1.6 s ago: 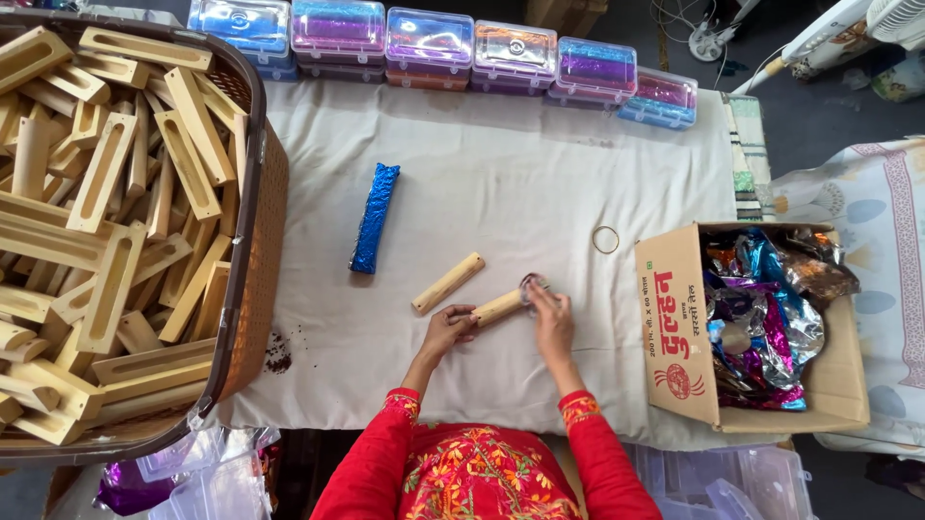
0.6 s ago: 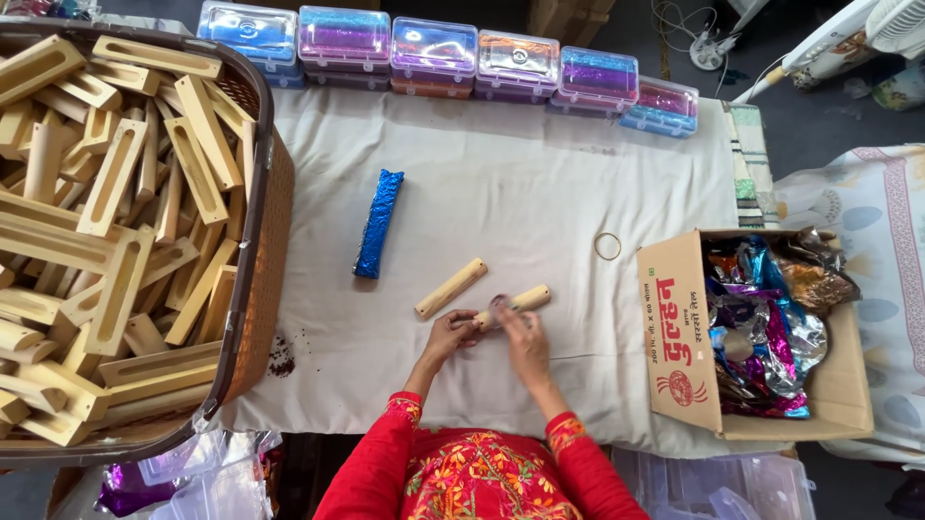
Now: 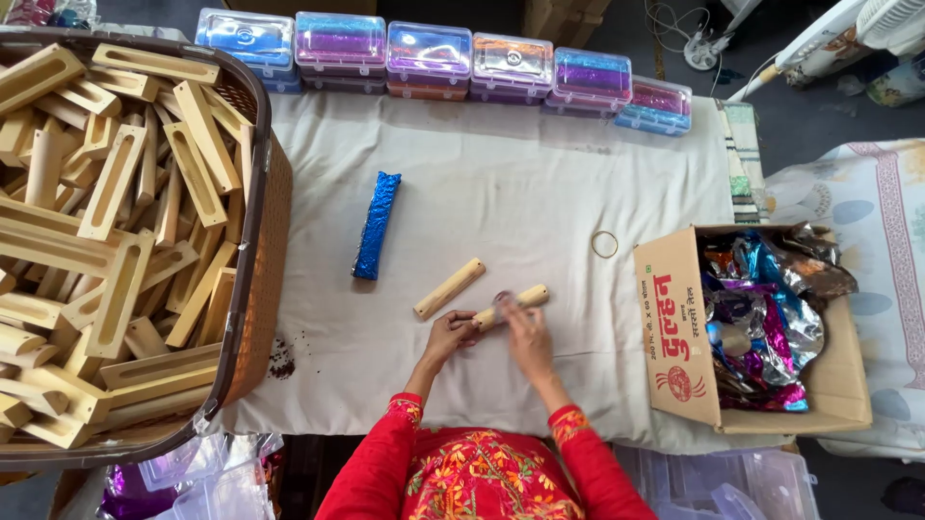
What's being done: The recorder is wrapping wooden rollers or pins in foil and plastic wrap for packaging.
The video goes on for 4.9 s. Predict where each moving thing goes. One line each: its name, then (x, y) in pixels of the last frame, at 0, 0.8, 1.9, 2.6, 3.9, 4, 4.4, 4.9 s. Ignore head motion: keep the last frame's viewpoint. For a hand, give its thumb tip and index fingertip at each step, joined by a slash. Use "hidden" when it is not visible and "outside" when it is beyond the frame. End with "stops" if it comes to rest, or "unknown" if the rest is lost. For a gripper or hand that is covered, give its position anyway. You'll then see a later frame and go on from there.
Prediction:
slotted wooden half-round piece: (512, 306) (506, 306) (555, 284) (570, 280) stops
slotted wooden half-round piece: (449, 287) (449, 287) (452, 285) (500, 302) (499, 307) (500, 307) (498, 298) (496, 292)
crumpled patterned rag: (506, 303) (488, 313) (574, 294) (483, 321) (501, 306) (515, 296) (481, 314) (475, 335)
left hand: (476, 321)/(476, 315) (476, 331)/(471, 314) (437, 319)/(435, 299) (473, 326)/(482, 331) (472, 317)/(477, 323) stops
right hand: (514, 326)/(502, 304) (495, 332)/(492, 314) (574, 298)/(577, 283) (504, 336)/(491, 324) (504, 318)/(500, 304) (512, 310)/(509, 297) (496, 340)/(476, 315) (489, 360)/(471, 340)

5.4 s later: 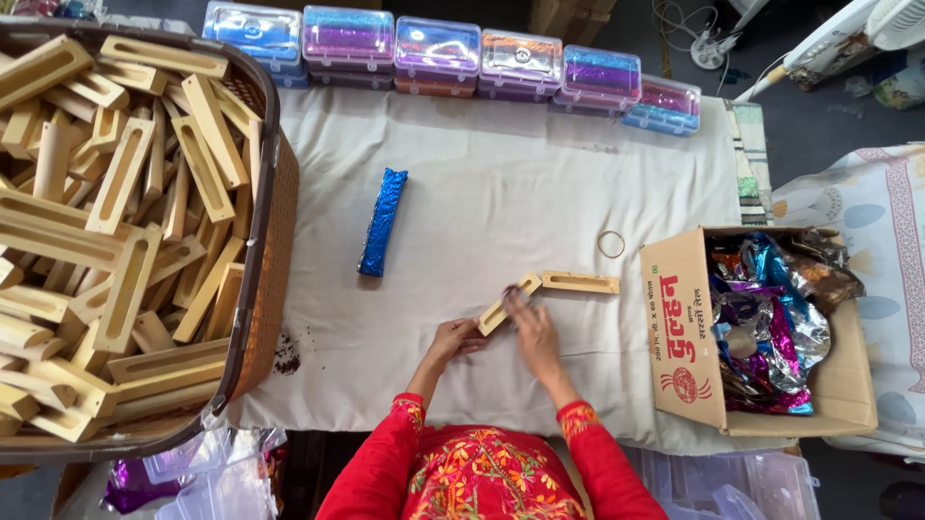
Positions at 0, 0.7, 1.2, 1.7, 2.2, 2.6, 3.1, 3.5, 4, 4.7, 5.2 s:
crumpled patterned rag: (515, 296) (536, 290) (530, 299) (541, 284) (523, 305) (504, 318) (487, 320) (536, 290) (548, 288) (521, 299) (561, 286)
right hand: (527, 325)/(504, 298) (540, 307)/(532, 292) (535, 307)/(529, 293) (544, 308)/(530, 278) (529, 327)/(515, 308) (502, 335)/(496, 323) (496, 342)/(481, 315) (533, 315)/(523, 285) (546, 309)/(541, 286) (521, 322)/(512, 297) (556, 310)/(557, 273)

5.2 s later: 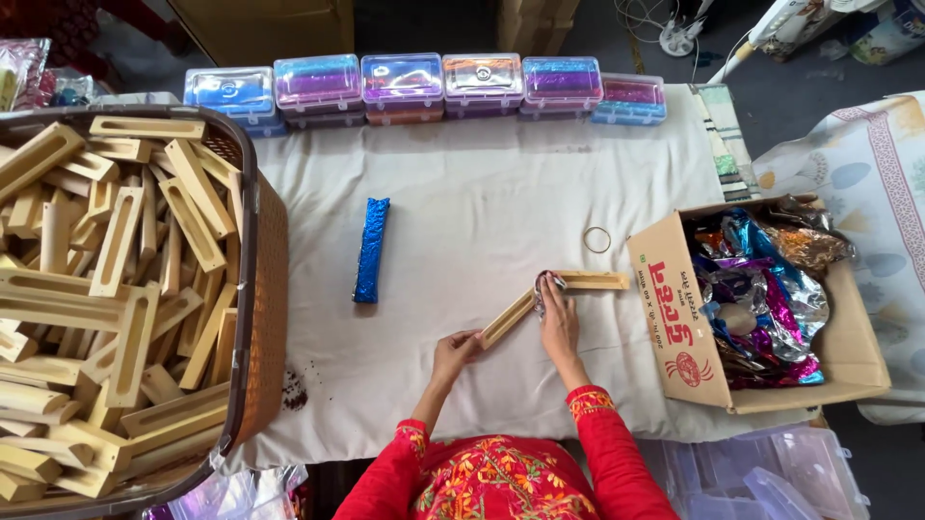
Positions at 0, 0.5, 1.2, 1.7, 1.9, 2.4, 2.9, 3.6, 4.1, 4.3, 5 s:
crumpled patterned rag: (548, 287) (549, 294) (503, 305) (516, 300) (489, 317) (482, 323) (518, 302) (483, 323) (495, 313) (505, 306) (527, 300)
right hand: (546, 311)/(541, 275) (547, 316)/(542, 285) (513, 332)/(497, 303) (522, 328)/(506, 297) (504, 344)/(482, 316) (500, 347)/(482, 320) (527, 332)/(510, 301) (498, 347)/(481, 321) (504, 339)/(489, 314) (518, 334)/(496, 309) (531, 323)/(520, 296)

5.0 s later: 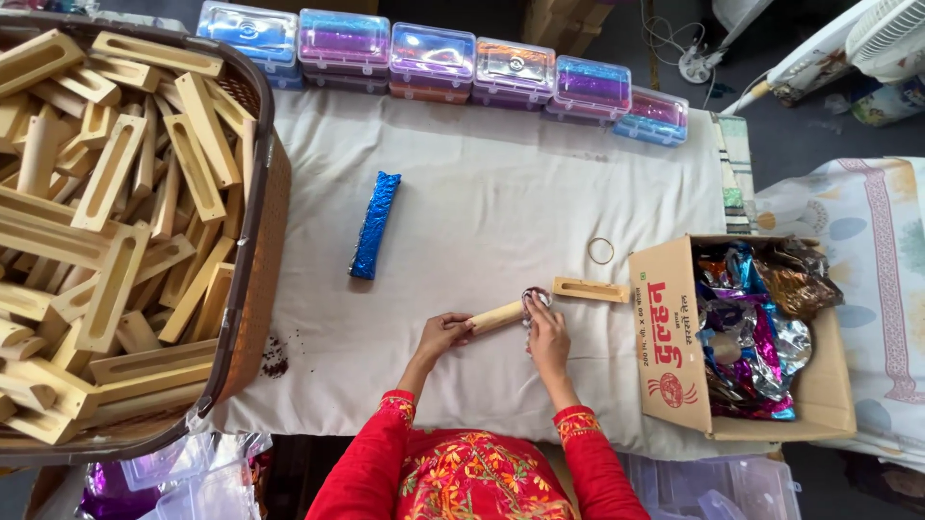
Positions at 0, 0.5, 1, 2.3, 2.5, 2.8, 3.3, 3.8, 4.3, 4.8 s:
slotted wooden half-round piece: (591, 290) (591, 290) (591, 290) (566, 307) (563, 302) (547, 302) (481, 300) (488, 314) stops
slotted wooden half-round piece: (504, 313) (506, 314) (515, 328) (503, 316) (509, 316) (503, 325) (441, 344) (488, 301) stops
crumpled patterned rag: (535, 300) (535, 302) (503, 340) (314, 238) stops
left hand: (469, 322)/(472, 318) (470, 321)/(472, 317) (509, 373)/(514, 335) (464, 334)/(466, 307) (476, 334)/(477, 310) (490, 349)/(484, 329) (415, 373)/(410, 348) (464, 312)/(469, 289) (449, 312)/(457, 290) (449, 317)/(456, 276)
right hand: (532, 324)/(525, 296) (535, 323)/(527, 297) (507, 341)/(513, 315) (560, 318)/(565, 307) (559, 315)/(563, 301) (545, 319)/(545, 303) (486, 314)/(479, 300) (505, 316)/(503, 290) (504, 316)/(505, 291) (507, 321)/(508, 298)

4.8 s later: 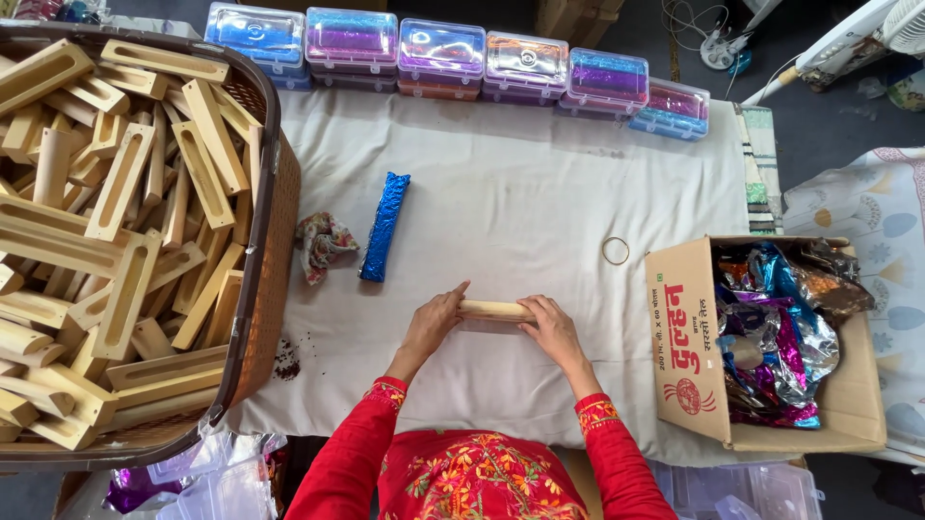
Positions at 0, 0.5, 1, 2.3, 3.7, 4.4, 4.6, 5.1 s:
purple and silver foil sheet: hidden hidden (814, 369) (814, 369) (814, 369) (814, 369) (814, 369) (871, 387)
blue and silver foil sheet: hidden hidden (821, 327) (800, 327) (794, 347) (775, 339) (788, 355) (810, 330)
left hand: (460, 320)/(467, 280) (464, 323)/(461, 277) (448, 361)/(415, 325) (512, 398)/(519, 356) (485, 387)/(493, 361) (472, 380)/(480, 357) (459, 357)/(466, 339) (717, 367)/(742, 349)
right hand: (519, 326)/(520, 302) (522, 327)/(523, 296) (545, 360)/(575, 324) (785, 352)/(795, 352) (773, 362)/(782, 365) (761, 372)/(768, 372) (780, 396)/(789, 395) (821, 378)/(825, 380)

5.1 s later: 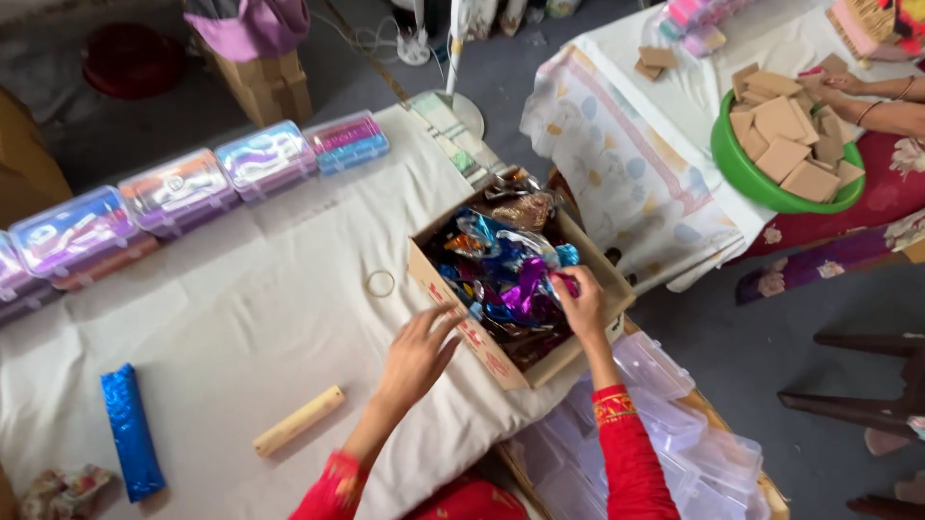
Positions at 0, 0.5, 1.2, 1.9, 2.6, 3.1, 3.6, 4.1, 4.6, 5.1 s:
purple and silver foil sheet: (536, 287) (531, 299) (541, 286) (539, 271) (594, 257) (555, 280) (552, 271) (559, 270) (550, 268) (545, 272)
blue and silver foil sheet: (528, 248) (521, 259) (494, 262) (497, 244) stops
left hand: (458, 341)/(463, 315) (511, 272)/(521, 261) (468, 261)/(468, 248) (524, 275)/(510, 279) (497, 281)/(494, 249) (530, 328)/(535, 315) stops
right hand: (556, 279)/(562, 277) (516, 314)/(542, 289) (554, 300)/(552, 278) (533, 306)/(545, 273) (596, 282)/(605, 274) (574, 277)/(572, 275) (544, 291)/(559, 260) (571, 281)/(573, 271) (570, 274)/(562, 257) (543, 286)/(554, 254)

